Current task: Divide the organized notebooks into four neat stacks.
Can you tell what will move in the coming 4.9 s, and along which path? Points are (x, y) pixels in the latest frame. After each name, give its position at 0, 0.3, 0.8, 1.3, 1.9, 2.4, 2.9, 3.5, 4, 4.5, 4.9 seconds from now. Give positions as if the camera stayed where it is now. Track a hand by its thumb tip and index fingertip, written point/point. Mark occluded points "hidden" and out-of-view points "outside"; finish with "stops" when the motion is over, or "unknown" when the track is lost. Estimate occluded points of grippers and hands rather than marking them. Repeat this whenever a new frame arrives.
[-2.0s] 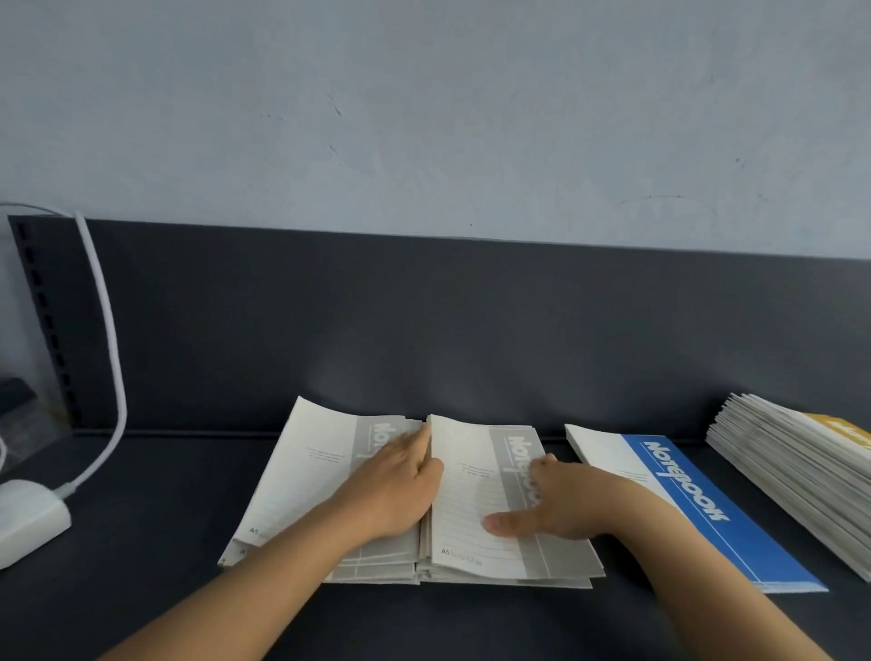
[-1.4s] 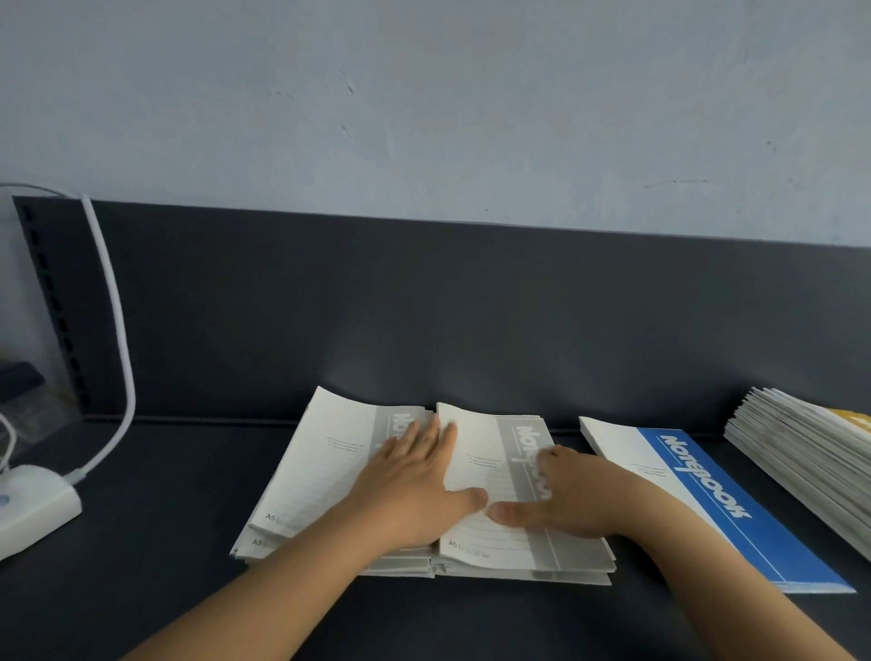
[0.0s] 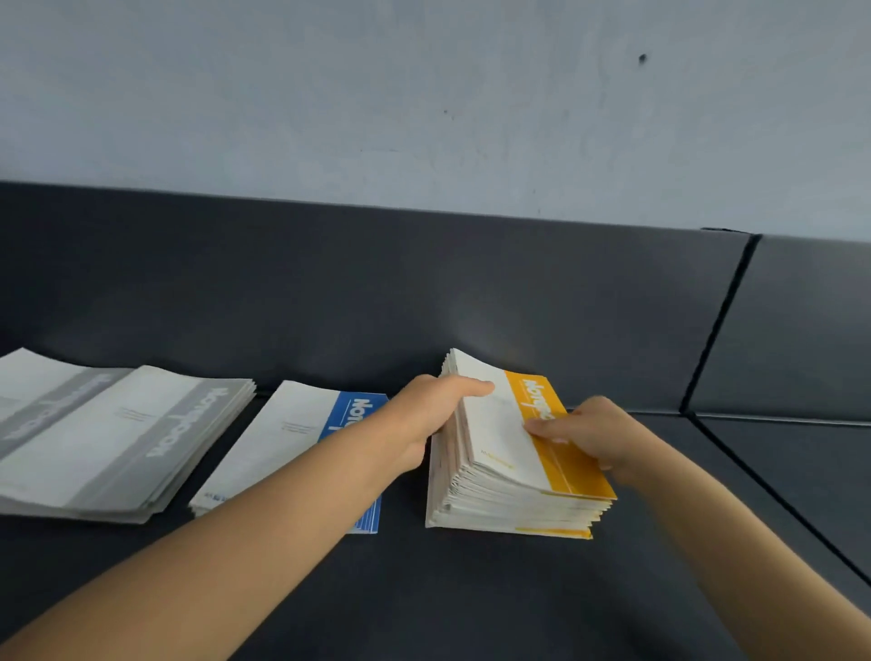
stack of gray-striped notebooks: (33, 398) (33, 398) (33, 398) (33, 398) (33, 398) (33, 398) (33, 398) (34, 438) (80, 442) (126, 382) (126, 382)
stack of gray-striped notebooks: (122, 443) (122, 443) (122, 443) (122, 443) (122, 443) (122, 443) (122, 443) (147, 444) (205, 445) (180, 433) (180, 433)
stack of yellow-striped notebooks: (524, 433) (529, 427) (541, 422) (620, 397) (631, 462) (596, 461) (546, 406) (546, 406) (546, 406) (585, 469) (585, 467)
stack of yellow-striped notebooks: (506, 507) (506, 507) (506, 507) (506, 507) (506, 507) (506, 507) (506, 507) (506, 507) (506, 507) (468, 451) (463, 452)
left hand: (497, 386)/(480, 392) (520, 403)/(484, 388) (554, 398)/(506, 368) (599, 389)/(584, 352) (595, 395)/(563, 367) (540, 419)/(519, 396) (192, 392)/(189, 361) (23, 406)/outside (84, 388)/(57, 382) (459, 423)/(431, 397) (555, 436)/(546, 396)
right hand: (519, 419)/(557, 424) (525, 419)/(556, 426) (529, 411)/(552, 418) (629, 392)/(622, 403) (639, 445)/(642, 430) (585, 438)/(613, 425) (215, 404)/(262, 367) (53, 423)/(127, 403) (142, 399)/(212, 385) (505, 406)/(529, 386) (548, 413)/(539, 397)

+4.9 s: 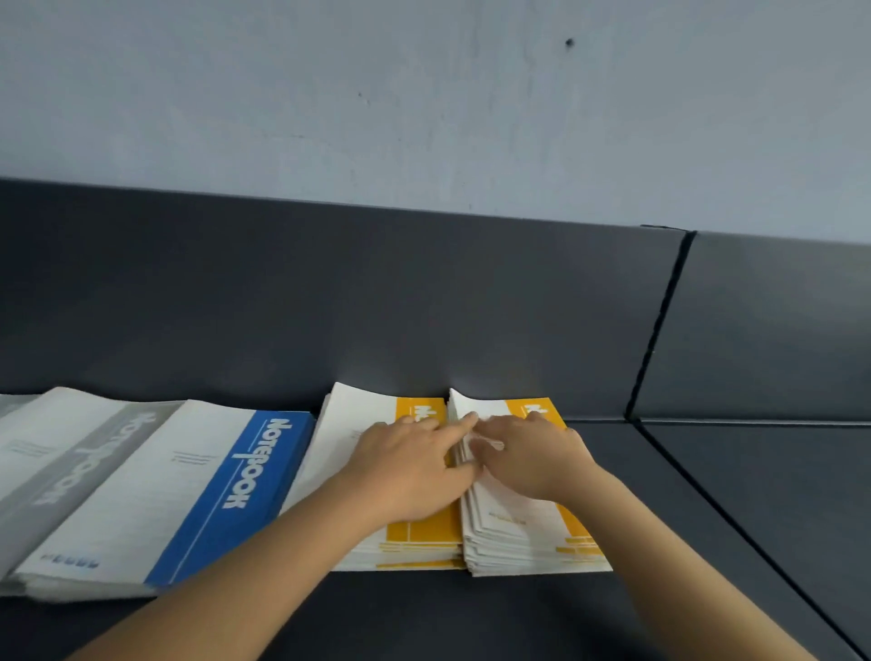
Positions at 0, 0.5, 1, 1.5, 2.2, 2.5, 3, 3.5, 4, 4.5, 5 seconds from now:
stack of yellow-striped notebooks: (524, 484) (530, 477) (530, 477) (531, 481) (532, 478) (542, 478) (533, 479) (536, 479) (555, 459) (630, 395) (645, 406)
left hand: (482, 454)/(477, 408) (478, 457)/(482, 421) (513, 468)/(505, 402) (473, 424)/(449, 370) (353, 408)/(342, 385) (411, 435)/(372, 388) (485, 444)/(462, 388) (491, 474)/(494, 422) (517, 452)/(486, 389) (589, 408)/(563, 349) (619, 402)/(557, 352)
right hand: (478, 428)/(473, 409) (495, 442)/(517, 406) (497, 442)/(514, 405) (486, 444)/(497, 413) (490, 448)/(515, 408) (498, 452)/(523, 409) (497, 461)/(522, 414) (543, 426)/(550, 425) (552, 405)/(552, 405) (624, 361)/(628, 336) (680, 368)/(619, 342)

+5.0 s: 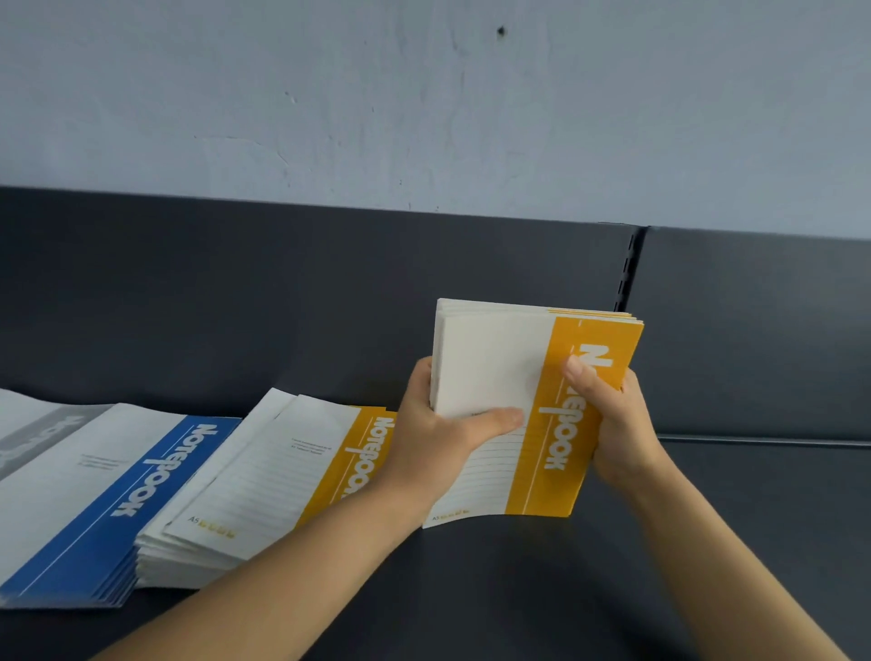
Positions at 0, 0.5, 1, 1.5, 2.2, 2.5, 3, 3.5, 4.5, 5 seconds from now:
stack of yellow-striped notebooks: (524, 412) (516, 407) (512, 469) (523, 490) (479, 459) stops
stack of yellow-striped notebooks: (279, 480) (279, 480) (279, 480) (296, 487) (293, 490) (298, 485) (270, 434) (252, 404) (307, 484) (323, 478)
left hand: (530, 410)/(475, 354) (501, 412)/(468, 368) (474, 450)/(444, 407) (290, 441)/(248, 426) (304, 451)/(279, 446) (305, 454)/(293, 455) (269, 403)/(282, 394) (241, 379)/(257, 331) (292, 434)/(270, 423) (46, 393)/(61, 367)
right hand: (568, 369)/(533, 343) (529, 388)/(524, 367) (506, 425)/(515, 432) (496, 446)/(531, 461) (374, 436)/(419, 411) (375, 435)/(416, 411) (366, 394)/(423, 388) (281, 333)/(318, 321) (333, 429)/(368, 413) (64, 425)/(114, 396)

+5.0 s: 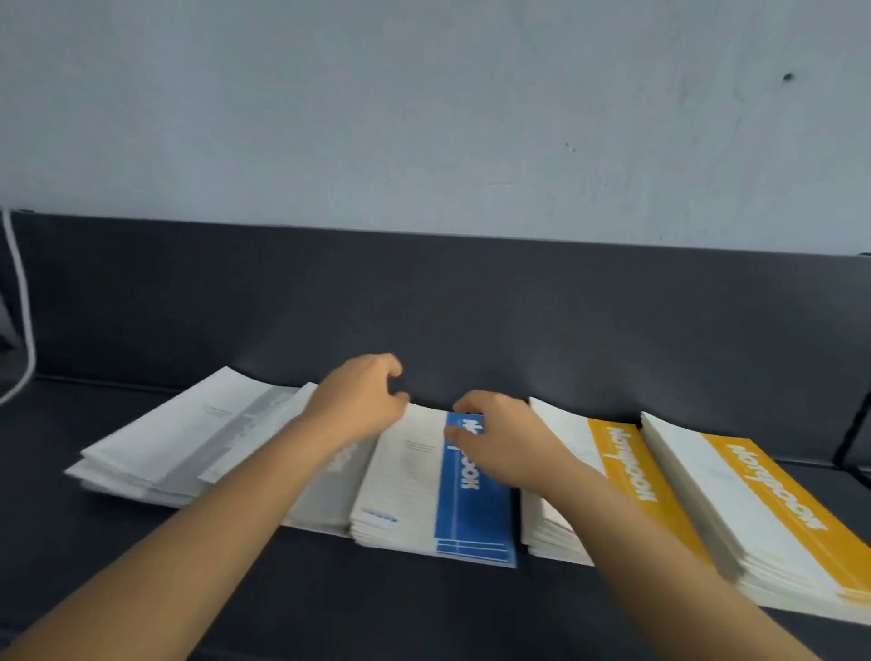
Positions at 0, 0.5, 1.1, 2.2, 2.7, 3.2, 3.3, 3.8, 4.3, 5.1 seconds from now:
stack of gray-striped notebooks: (306, 463) (306, 463) (306, 463) (306, 463) (306, 463) (314, 444) (300, 408) (239, 379) (290, 433) (289, 451)
left hand: (405, 394)/(400, 373) (274, 412)/(288, 403) (280, 419)/(267, 422) (269, 461)/(294, 418) (299, 420)/(297, 428) (307, 425)/(317, 417) (291, 399)/(306, 383) (275, 356)/(277, 329) (313, 392)/(304, 382) (436, 443)/(422, 437)
right hand: (445, 421)/(453, 399) (279, 429)/(307, 421) (306, 440)/(310, 416) (301, 429)/(318, 412) (303, 431)/(326, 419) (327, 410)/(342, 411) (331, 382)/(375, 358) (296, 334)/(318, 327) (353, 375)/(396, 360) (434, 438)/(458, 443)

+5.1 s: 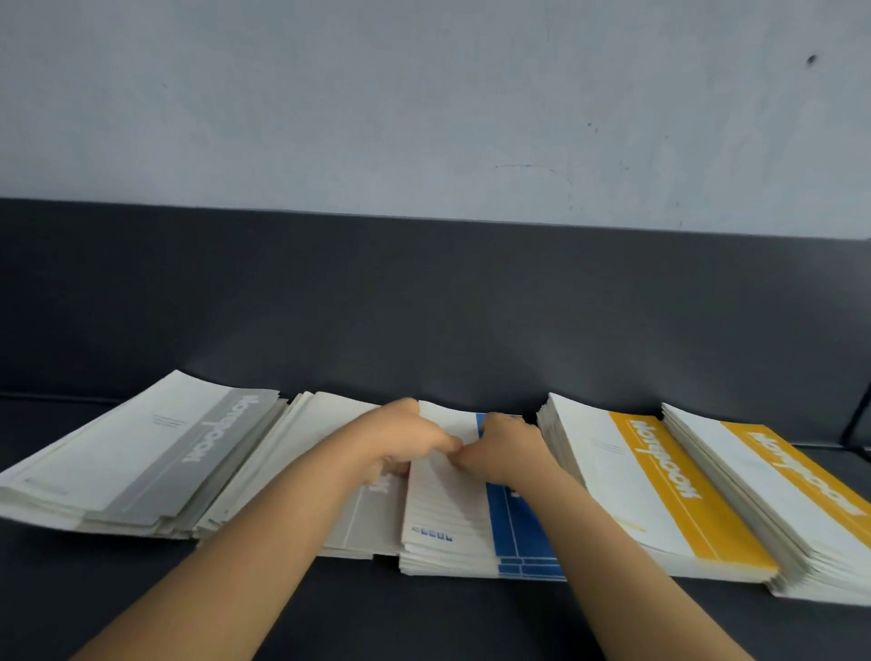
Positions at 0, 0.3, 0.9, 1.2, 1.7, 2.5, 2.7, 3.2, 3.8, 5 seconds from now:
stack of gray-striped notebooks: (143, 452) (143, 452) (143, 452) (143, 452) (143, 452) (143, 452) (143, 452) (184, 457) (178, 368) (210, 466)
stack of blue-striped notebooks: (476, 493) (459, 492) (468, 434) (492, 393) (482, 421) (465, 479) stops
left hand: (467, 450)/(439, 441) (441, 457)/(420, 448) (453, 400)/(430, 390) (482, 369)/(466, 355) (469, 377)/(439, 339) (385, 400)/(375, 372) (227, 409)/(201, 387) (164, 422)/(159, 422) (80, 326)/(135, 309) (155, 433)/(147, 436)
right hand: (455, 442)/(484, 447) (463, 442)/(490, 413) (498, 379)/(493, 370) (546, 315)/(549, 338) (496, 335)/(509, 341) (442, 420)/(451, 415) (294, 409)/(320, 390) (217, 425)/(203, 430) (121, 342)/(161, 324) (323, 421)/(352, 429)

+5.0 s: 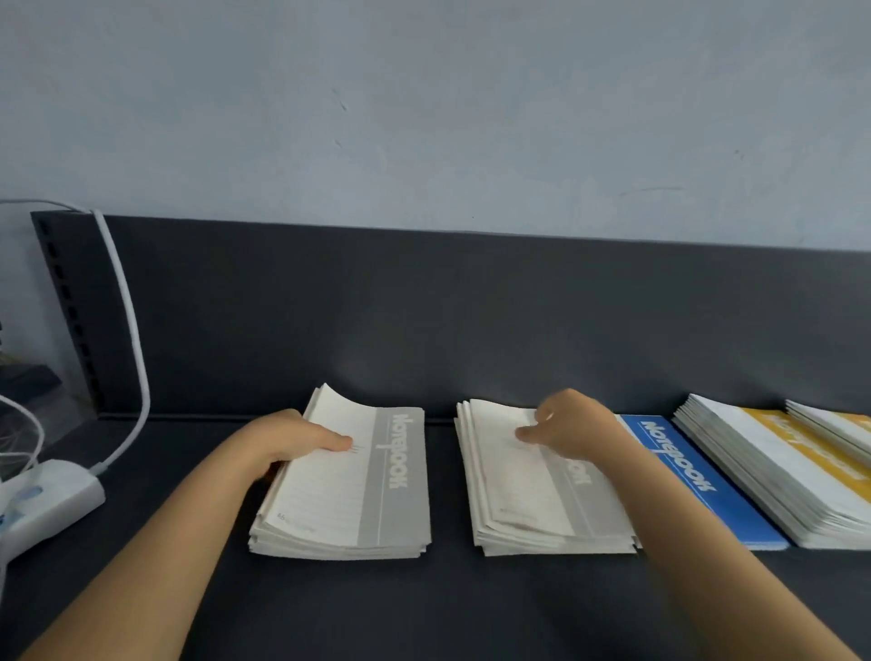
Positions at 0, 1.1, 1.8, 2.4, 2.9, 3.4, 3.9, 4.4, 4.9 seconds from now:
stack of gray-striped notebooks: (351, 477) (269, 457) (269, 457) (269, 457) (269, 457) (269, 457) (301, 463) (324, 466) (300, 453)
stack of gray-striped notebooks: (544, 477) (528, 475) (496, 475) (488, 476) (458, 482) (477, 488) (485, 486) stops
stack of blue-striped notebooks: (691, 477) (677, 481) (661, 481) (654, 478) stops
left hand: (354, 449)/(325, 452) (481, 459)/(469, 446) (461, 464)/(440, 446) (450, 459)/(434, 440) (415, 464)/(399, 444) (442, 461)/(417, 439) (323, 429)/(267, 409) (321, 474)/(301, 473) (274, 461)/(278, 456)
right hand: (524, 431)/(545, 437) (635, 462)/(643, 449) (623, 463)/(639, 439) (596, 439)/(613, 419) (501, 483)/(513, 472) (511, 478)/(527, 459) (370, 501)/(380, 457) (356, 503)/(412, 510) (362, 497)/(413, 525)

